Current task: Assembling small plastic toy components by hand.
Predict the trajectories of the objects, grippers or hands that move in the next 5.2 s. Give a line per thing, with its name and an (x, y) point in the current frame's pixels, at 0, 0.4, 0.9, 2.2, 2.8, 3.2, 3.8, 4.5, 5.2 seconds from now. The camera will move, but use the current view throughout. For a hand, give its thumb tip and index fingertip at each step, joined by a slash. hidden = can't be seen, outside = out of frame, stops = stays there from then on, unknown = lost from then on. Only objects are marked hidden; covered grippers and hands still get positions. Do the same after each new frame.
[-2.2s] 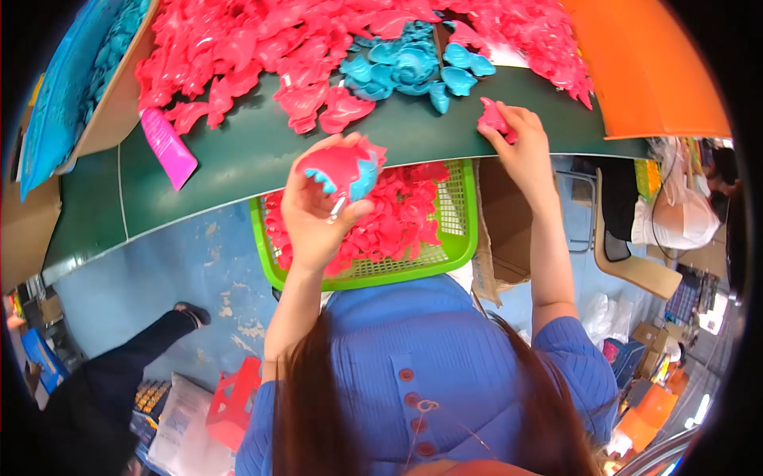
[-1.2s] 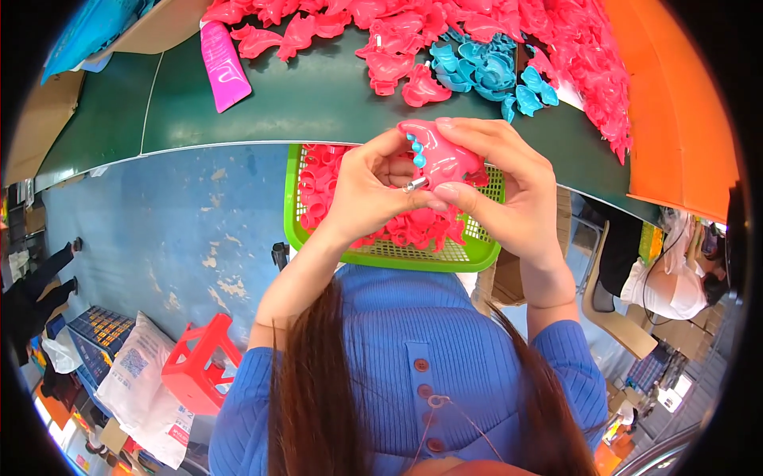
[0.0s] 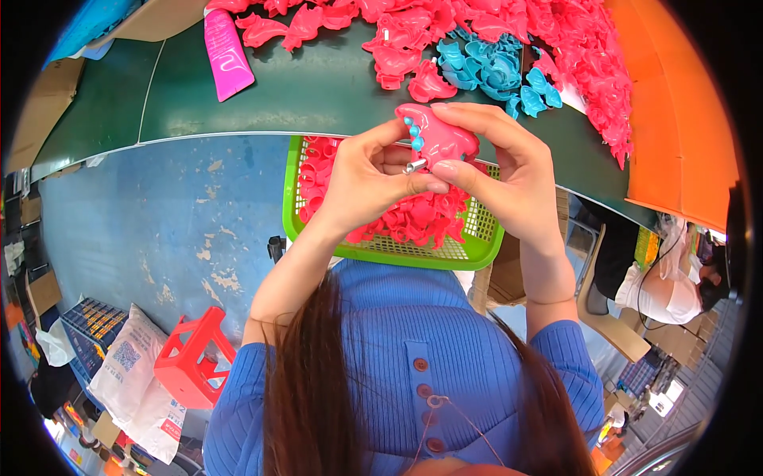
pink toy body with metal pin and blue teeth: (417, 143) (413, 151) (425, 138) (417, 149) (427, 142) (424, 145) (433, 144) (425, 140) (417, 136)
pink toy shell half: (445, 139) (437, 148) (432, 123) (454, 148) (450, 135) (446, 138) (457, 136) (446, 132) (435, 128)
blue ribbed belly shell: hidden hidden (447, 151) (407, 141) (419, 136) (417, 140) (426, 135) (419, 132) (411, 129)
left hand: (439, 186)/(432, 126) (432, 189)/(426, 133) (438, 166)/(417, 101) (392, 167)/(384, 103) (439, 187)/(395, 103) (432, 186)/(390, 107) (437, 182)/(403, 104) (431, 171)/(395, 107) (425, 163)/(390, 106)
right hand: (446, 172)/(442, 116) (437, 180)/(429, 125) (428, 166)/(443, 104) (435, 203)/(454, 119) (447, 178)/(451, 116) (442, 191)/(446, 124) (457, 180)/(457, 115) (443, 179)/(448, 118) (426, 181)/(438, 118)

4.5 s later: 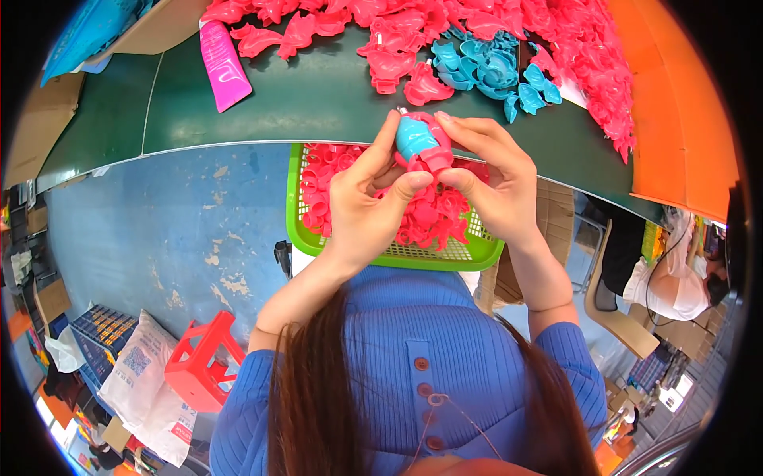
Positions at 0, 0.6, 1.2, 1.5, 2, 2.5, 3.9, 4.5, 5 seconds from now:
pink toy body with metal pin and blue teeth: (421, 144) (413, 141) (449, 144) (427, 165) (425, 177) (422, 138) (428, 162) (426, 119) (433, 136)
pink toy shell half: (440, 136) (429, 133) (459, 120) (430, 139) (435, 149) (448, 135) (520, 153) (548, 131) (548, 131)
blue ribbed belly shell: (415, 137) (407, 134) (442, 139) (420, 165) (419, 178) (418, 133) (418, 146) (432, 136) (439, 164)
left hand: (428, 175)/(390, 112) (422, 167)/(385, 112) (429, 184)/(371, 112) (436, 215)/(420, 114) (433, 233)/(412, 136) (419, 163)/(384, 99) (428, 205)/(408, 123) (454, 179)/(397, 107) (428, 175)/(419, 79)
right hand: (440, 182)/(443, 121) (423, 185)/(432, 122) (434, 181)/(474, 126) (438, 210)/(462, 142) (435, 213)/(451, 147) (437, 189)/(453, 140) (533, 177)/(531, 132) (451, 171)/(459, 133) (457, 189)/(455, 163)

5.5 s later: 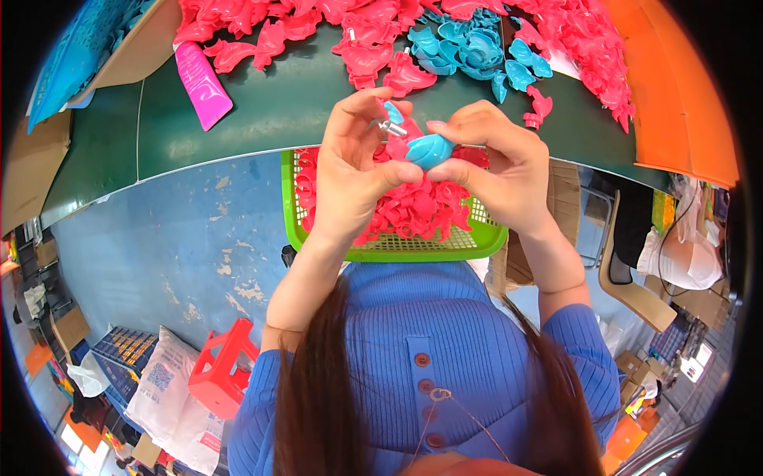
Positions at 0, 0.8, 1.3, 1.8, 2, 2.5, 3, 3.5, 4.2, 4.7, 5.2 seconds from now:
pink toy body with metal pin and blue teeth: (403, 136) (401, 123) (413, 128) (421, 135) (421, 136) (438, 150) (432, 149) (430, 153) (424, 138) (433, 142) (447, 152)
pink toy shell half: (538, 107) (538, 107) (540, 108) (547, 113) (547, 109) (470, 149) (455, 147) (450, 151) (434, 128) (441, 128) (455, 132)
blue ribbed belly shell: (429, 150) (425, 147) (438, 146) (441, 157) (441, 155) hidden hidden hidden (436, 161) (439, 155) (446, 154)
left hand: (423, 172)/(381, 90) (417, 146)/(377, 90) (441, 167)/(381, 94) (445, 183)/(399, 100) (445, 182)/(398, 103) (461, 197)/(415, 104) (458, 195)/(412, 100) (454, 196)/(407, 95) (435, 161)/(414, 102) (413, 134)/(424, 116) (447, 172)/(436, 110)
right hand: (437, 178)/(435, 133) (430, 163)/(430, 133) (544, 113)/(548, 96) (548, 121)/(557, 105) (535, 113)/(554, 102) (466, 183)/(472, 127) (453, 184)/(454, 124) (447, 185)/(447, 127) (450, 172)/(447, 114) (438, 178)/(449, 118) (444, 180)/(461, 119)

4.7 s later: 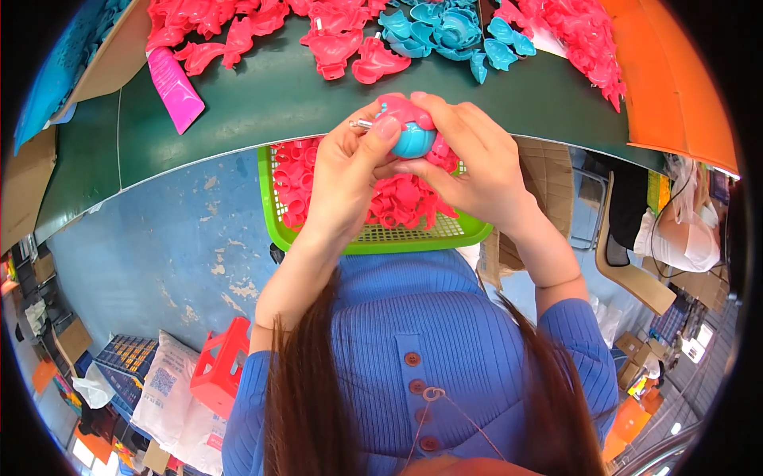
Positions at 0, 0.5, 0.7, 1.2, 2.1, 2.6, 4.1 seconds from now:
pink toy body with metal pin and blue teeth: (405, 127) (419, 137) (415, 133) (427, 117) (400, 121) (421, 142) (364, 148)
pink toy shell half: (410, 112) (424, 115) (419, 111) (434, 95) (392, 136) (415, 129) (365, 142)
blue ribbed belly shell: (412, 140) (418, 139) (414, 135) (423, 114) (415, 116) hidden hidden
left hand: (382, 121)/(397, 101) (419, 158)/(405, 93) (415, 153)/(401, 96) (417, 140)/(389, 87) (422, 171)/(390, 95) (415, 170)/(395, 126) (385, 161)/(362, 117)
right hand: (414, 164)/(419, 101) (420, 167)/(432, 100) (417, 170)/(426, 97) (412, 156)/(437, 86) (435, 169)/(441, 94) (439, 166)/(420, 103) (392, 166)/(382, 128)

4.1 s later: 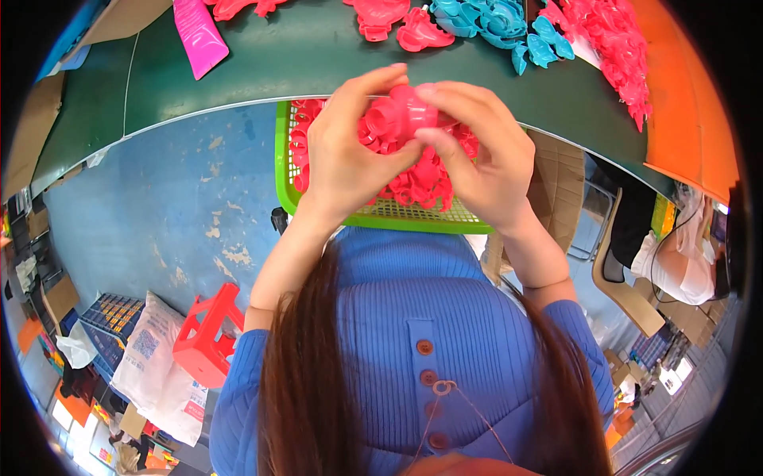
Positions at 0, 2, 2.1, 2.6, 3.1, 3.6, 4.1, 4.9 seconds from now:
pink toy shell half: hidden hidden hidden (533, 63) (433, 70) (456, 75) (445, 106) (446, 119)
left hand: (419, 134)/(405, 84) (652, 147)/(647, 163) (539, 107)/(572, 124) (473, 86)/(478, 61) (410, 71)/(413, 43) (437, 76)/(432, 44) (445, 101)/(446, 84) (436, 100)/(455, 89)
right hand: (430, 139)/(429, 97) (630, 76)/(637, 68) (628, 72)/(633, 63) (542, 94)/(553, 79) (593, 55)/(597, 54) (602, 68)/(601, 60) (490, 74)/(489, 60) (478, 79)/(471, 72)

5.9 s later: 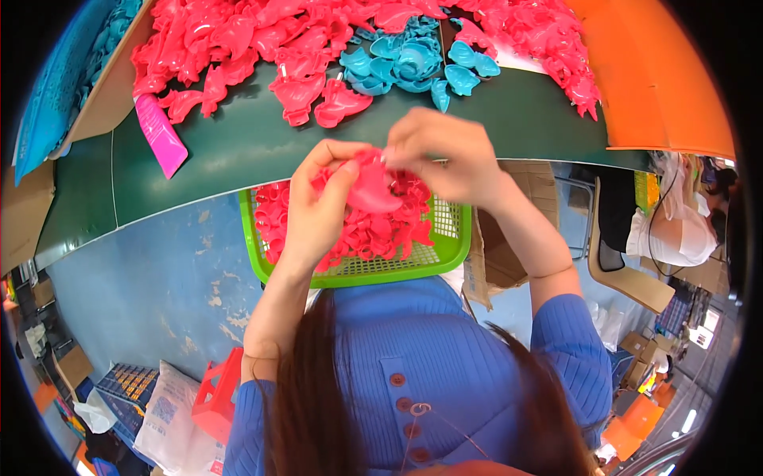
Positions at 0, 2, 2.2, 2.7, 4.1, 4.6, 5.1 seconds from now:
pink toy shell half: (371, 186) (330, 151) (346, 158) (343, 159) (355, 167) (366, 168) (351, 168)
small metal pin: (384, 157) (316, 119) (337, 123) (338, 125) (382, 138) hidden hidden
small blue teeth piece: hidden (396, 167) (376, 133) (354, 141) (381, 166) (391, 183) (379, 184)
blue ribbed belly shell: (440, 95) (440, 95) (440, 95) (440, 95) (430, 99) (370, 133) (341, 142)
left hand: (354, 165)/(366, 154) (309, 154)/(310, 132) (337, 166)/(330, 135) (347, 167)/(333, 138) (357, 180)/(346, 138) (355, 174)/(356, 144) (341, 168)/(345, 142)
right hand: (397, 161)/(400, 156) (417, 172)/(399, 163) (394, 145)/(382, 127) (376, 154)/(367, 143) (436, 103)/(452, 98) (396, 117)/(390, 105) (368, 131)/(357, 127)

